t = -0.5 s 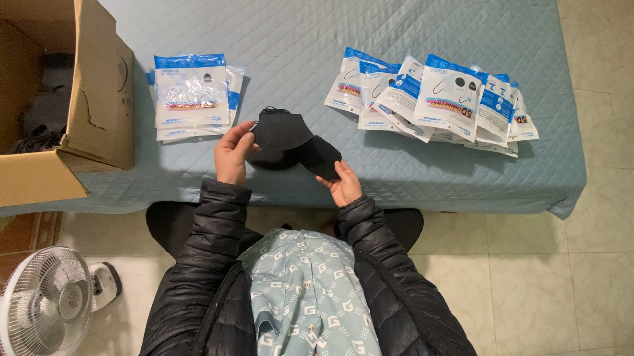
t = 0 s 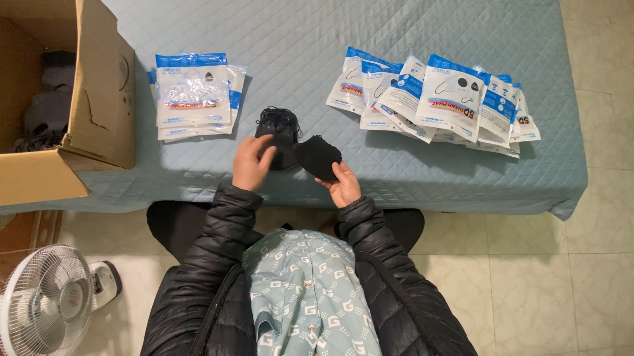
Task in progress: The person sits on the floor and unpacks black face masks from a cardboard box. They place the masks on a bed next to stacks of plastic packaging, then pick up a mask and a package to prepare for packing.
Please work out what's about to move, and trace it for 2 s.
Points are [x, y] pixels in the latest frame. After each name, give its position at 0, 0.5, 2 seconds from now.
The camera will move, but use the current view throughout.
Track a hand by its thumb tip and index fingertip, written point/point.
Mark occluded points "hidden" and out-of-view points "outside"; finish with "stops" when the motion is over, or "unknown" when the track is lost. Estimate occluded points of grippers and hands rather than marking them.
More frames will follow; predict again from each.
black face mask: [278, 149] [265, 149] hidden
small bunch of black face masks: [318, 157] [314, 161] [276, 148]
left hand: [273, 148]/[271, 136] [296, 160]/[295, 156] [257, 147]/[250, 132]
right hand: [334, 162]/[329, 156] [329, 163]/[324, 158] [308, 154]/[312, 145]

